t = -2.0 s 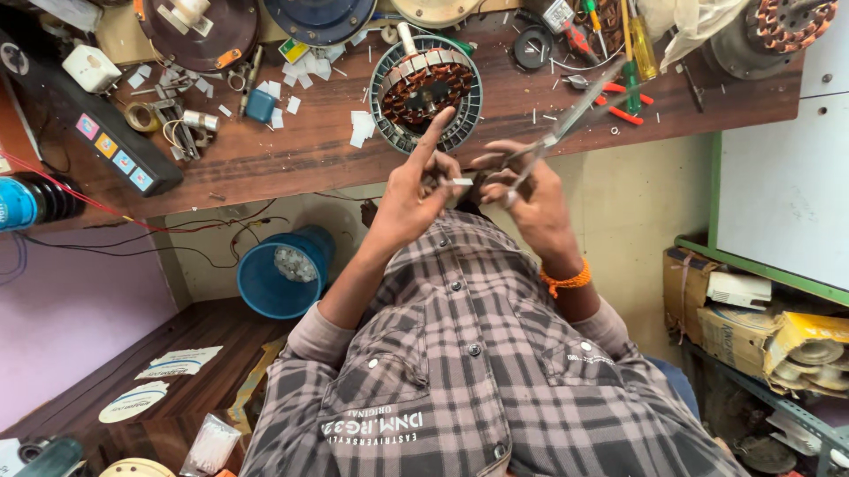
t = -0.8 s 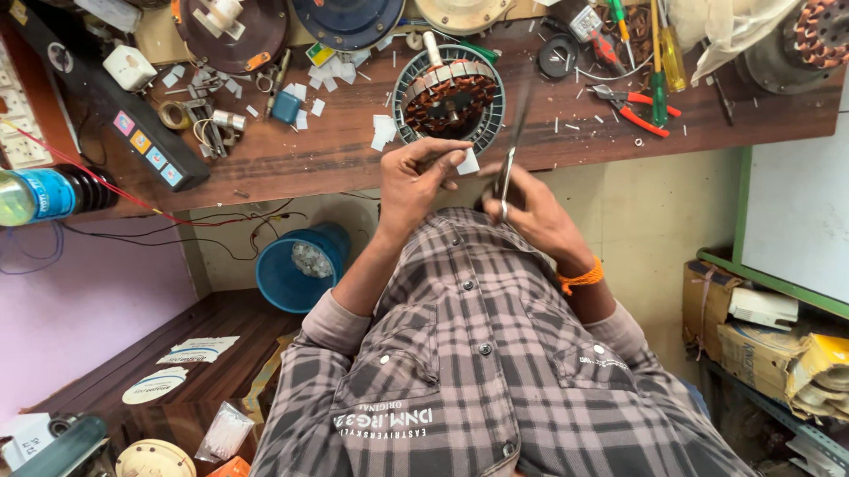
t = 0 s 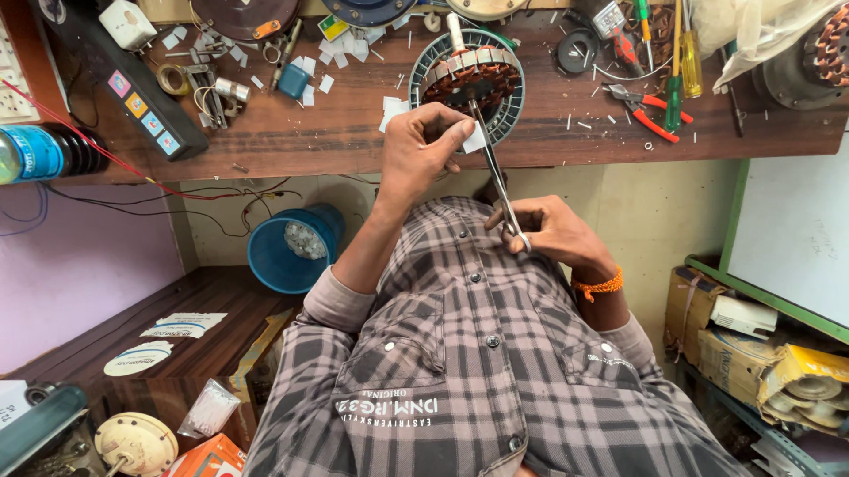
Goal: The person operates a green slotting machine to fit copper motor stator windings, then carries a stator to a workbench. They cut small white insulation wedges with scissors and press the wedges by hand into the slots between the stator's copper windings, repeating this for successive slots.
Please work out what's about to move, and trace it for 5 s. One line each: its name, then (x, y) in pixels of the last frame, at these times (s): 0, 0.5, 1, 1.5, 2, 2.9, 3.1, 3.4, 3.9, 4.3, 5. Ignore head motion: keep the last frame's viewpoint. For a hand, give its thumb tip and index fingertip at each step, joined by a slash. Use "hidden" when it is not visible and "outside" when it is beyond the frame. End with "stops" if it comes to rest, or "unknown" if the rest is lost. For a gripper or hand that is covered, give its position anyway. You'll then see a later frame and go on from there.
steel scissors: (495, 172) (498, 174) (495, 173) (530, 183) (557, 160) (495, 179) (497, 173) (496, 182) (503, 173) (508, 172) (542, 119)
small white insulation piece: (472, 138) (477, 139) (477, 141) (472, 132) (475, 133) (477, 132) (474, 128) (468, 135) (481, 134) (481, 135) (451, 117)
left hand: (469, 124)/(471, 126) (474, 124)/(475, 126) (473, 127)/(475, 129) (468, 119)/(470, 119) (468, 141)/(468, 119) (468, 127)/(472, 124) (465, 122)/(469, 122) (460, 126)/(465, 126) (474, 126)/(478, 128) (473, 127)/(478, 129) (447, 125)/(438, 122)
right hand: (504, 249)/(492, 229) (505, 250)/(495, 229) (507, 250)/(502, 238) (520, 241)/(516, 230) (516, 214)/(515, 187) (507, 250)/(490, 225) (513, 242)/(501, 224) (509, 248)/(508, 239) (515, 254)/(498, 224) (521, 246)/(519, 231) (532, 145)/(535, 136)

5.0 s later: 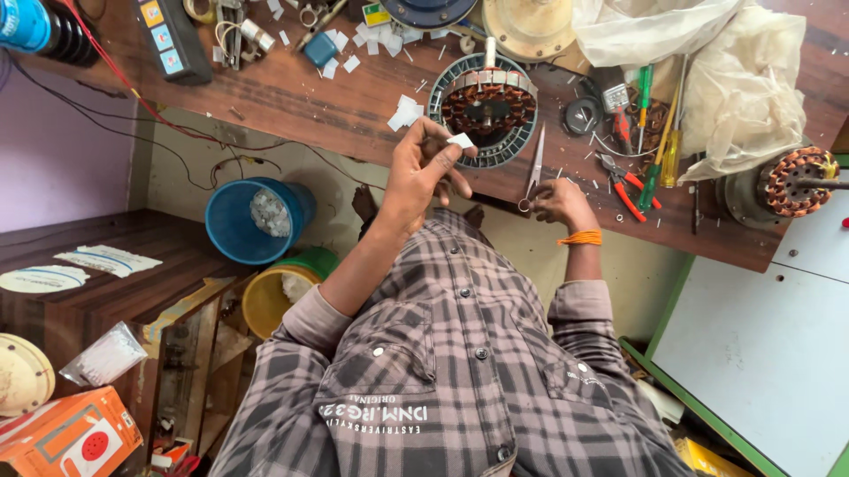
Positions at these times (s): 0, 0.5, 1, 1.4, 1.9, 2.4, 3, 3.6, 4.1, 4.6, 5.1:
small white insulation piece: (460, 142) (469, 179) (469, 195) (466, 197) (471, 172) (477, 181) (470, 195) (464, 190) (458, 218) (503, 140) (489, 95)
left hand: (454, 148)/(447, 142) (463, 184)/(465, 172) (458, 197)/(460, 190) (458, 197)/(456, 196) (474, 182)/(474, 165) (470, 179)/(476, 172) (465, 191)/(464, 189) (461, 183)/(464, 177) (451, 221)/(459, 204) (458, 166)/(463, 120) (472, 121)/(486, 73)
right hand: (520, 193)/(525, 186) (476, 181)/(478, 170) (472, 199)/(479, 194) (477, 202)/(482, 194) (480, 175)/(482, 170) (487, 178)/(492, 171) (477, 198)/(485, 192) (470, 192)/(474, 181) (464, 216)/(463, 217) (506, 143)/(511, 139) (503, 112)/(501, 97)

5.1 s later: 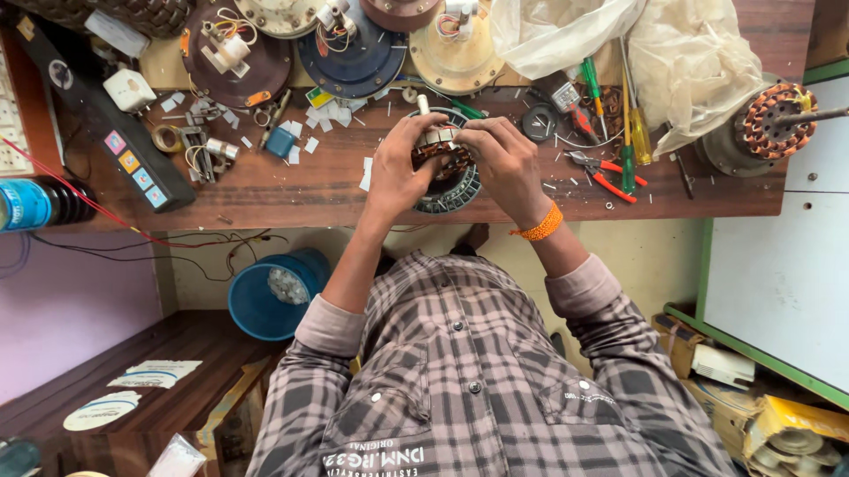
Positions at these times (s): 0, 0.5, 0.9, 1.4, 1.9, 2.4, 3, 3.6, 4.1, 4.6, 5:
copper-wound stator with shaft: (439, 148) (436, 148) (431, 151) (434, 146) (434, 146) (440, 170) (436, 189) (436, 187) (436, 158) (437, 159) (427, 156)
left hand: (445, 161)/(444, 117) (452, 161)/(443, 116) (442, 149)/(450, 134) (449, 153)/(449, 127) (456, 149)/(453, 123) (453, 190)/(445, 151) (454, 213)/(434, 181) (455, 206)/(435, 182) (426, 170)/(423, 138) (435, 170)/(436, 129) (438, 169)/(432, 133)
right hand: (470, 145)/(463, 135) (472, 143)/(463, 134) (462, 149)/(462, 136) (466, 152)/(458, 142) (473, 157)/(455, 144) (462, 180)/(464, 138) (452, 216)/(448, 181) (454, 208)/(450, 180) (509, 218)/(500, 206) (454, 184)/(460, 143) (449, 162)/(439, 140)

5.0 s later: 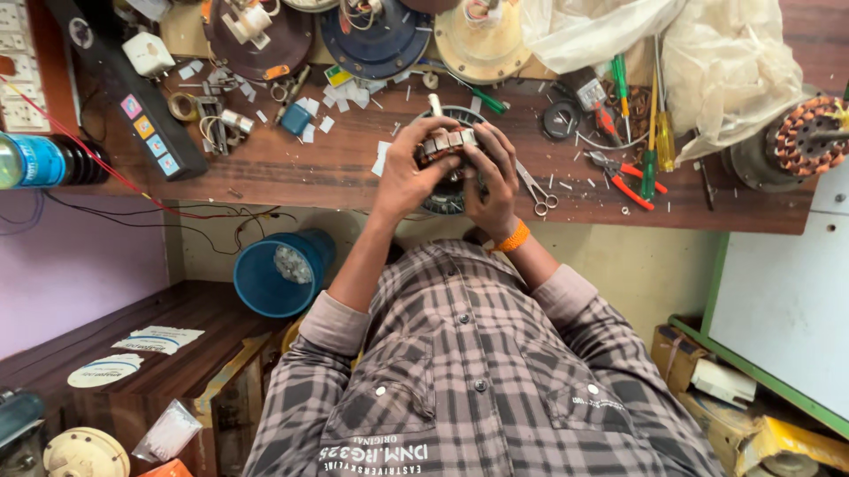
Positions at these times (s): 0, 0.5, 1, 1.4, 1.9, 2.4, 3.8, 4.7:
steel scissors: (532, 187) (532, 187) (532, 187) (532, 187) (532, 187) (530, 196) (486, 193) (463, 218)
small white insulation piece: hidden hidden hidden hidden hidden (350, 170) (450, 213) (439, 178)
left hand: (457, 160)/(453, 122) (459, 155)/(460, 117) (437, 150)/(440, 136) (384, 148)/(377, 129) (387, 152)/(371, 135) (367, 153)/(356, 138) (439, 217)/(446, 205) (432, 167)/(437, 162)
right hand: (469, 154)/(461, 131) (479, 157)/(469, 140) (476, 147)/(466, 133) (534, 138)/(534, 109) (530, 191)/(547, 176) (526, 219)/(546, 184) (449, 214)/(458, 202) (460, 287)/(442, 248)

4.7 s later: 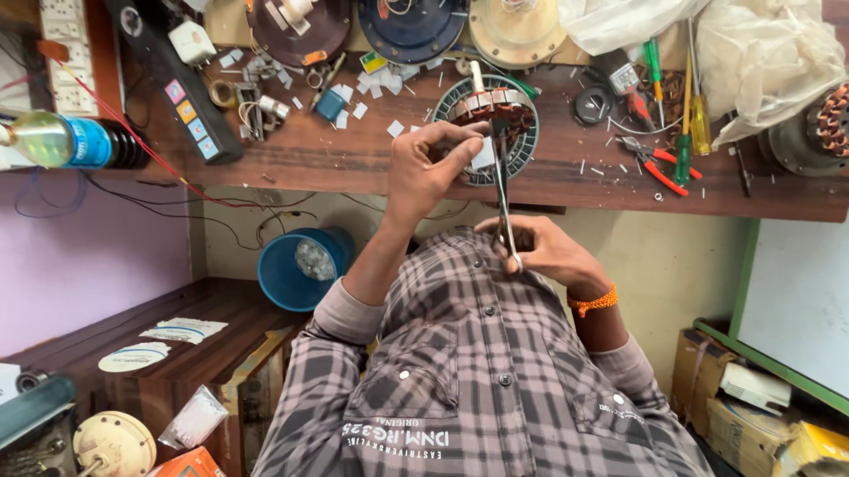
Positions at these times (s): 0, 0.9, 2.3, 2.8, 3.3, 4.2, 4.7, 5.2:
steel scissors: (503, 199) (504, 186) (545, 177) (531, 201) (498, 207) (505, 193) (561, 178) (523, 193)
small white insulation piece: (482, 154) (488, 153) (508, 187) (495, 174) (479, 159) (483, 153) (476, 138) (490, 153)
left hand: (475, 143)/(480, 138) (483, 141)/(487, 134) (500, 198)/(503, 183) (491, 167)/(496, 159) (477, 146)/(479, 144) (481, 138)/(484, 138) (467, 128)/(468, 126) (479, 148)/(485, 137)
right hand: (498, 271)/(478, 233) (508, 253)/(495, 242) (512, 197)/(514, 184) (514, 195)/(520, 180) (499, 276)/(477, 240) (506, 262)/(503, 247) (531, 245)/(526, 231) (501, 269)/(496, 227)

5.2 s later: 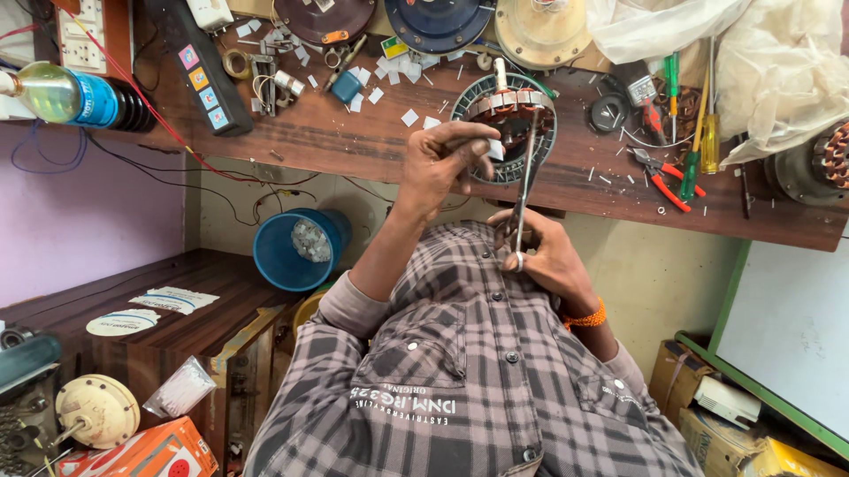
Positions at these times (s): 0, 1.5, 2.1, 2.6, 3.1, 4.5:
steel scissors: (524, 192) (510, 203) (520, 193) (580, 170) stops
small white insulation piece: (496, 150) (500, 153) (503, 153) (489, 167) (504, 205) (535, 191)
left hand: (485, 144)/(492, 134) (494, 141)/(499, 140) (501, 140)/(507, 143) (479, 165)/(485, 157) (496, 204)/(498, 198) (535, 198)/(539, 184)
right hand: (495, 265)/(493, 223) (499, 271)/(496, 249) (515, 253)/(512, 244) (558, 194)/(576, 192) (511, 208)/(512, 192) (538, 190)/(549, 166)

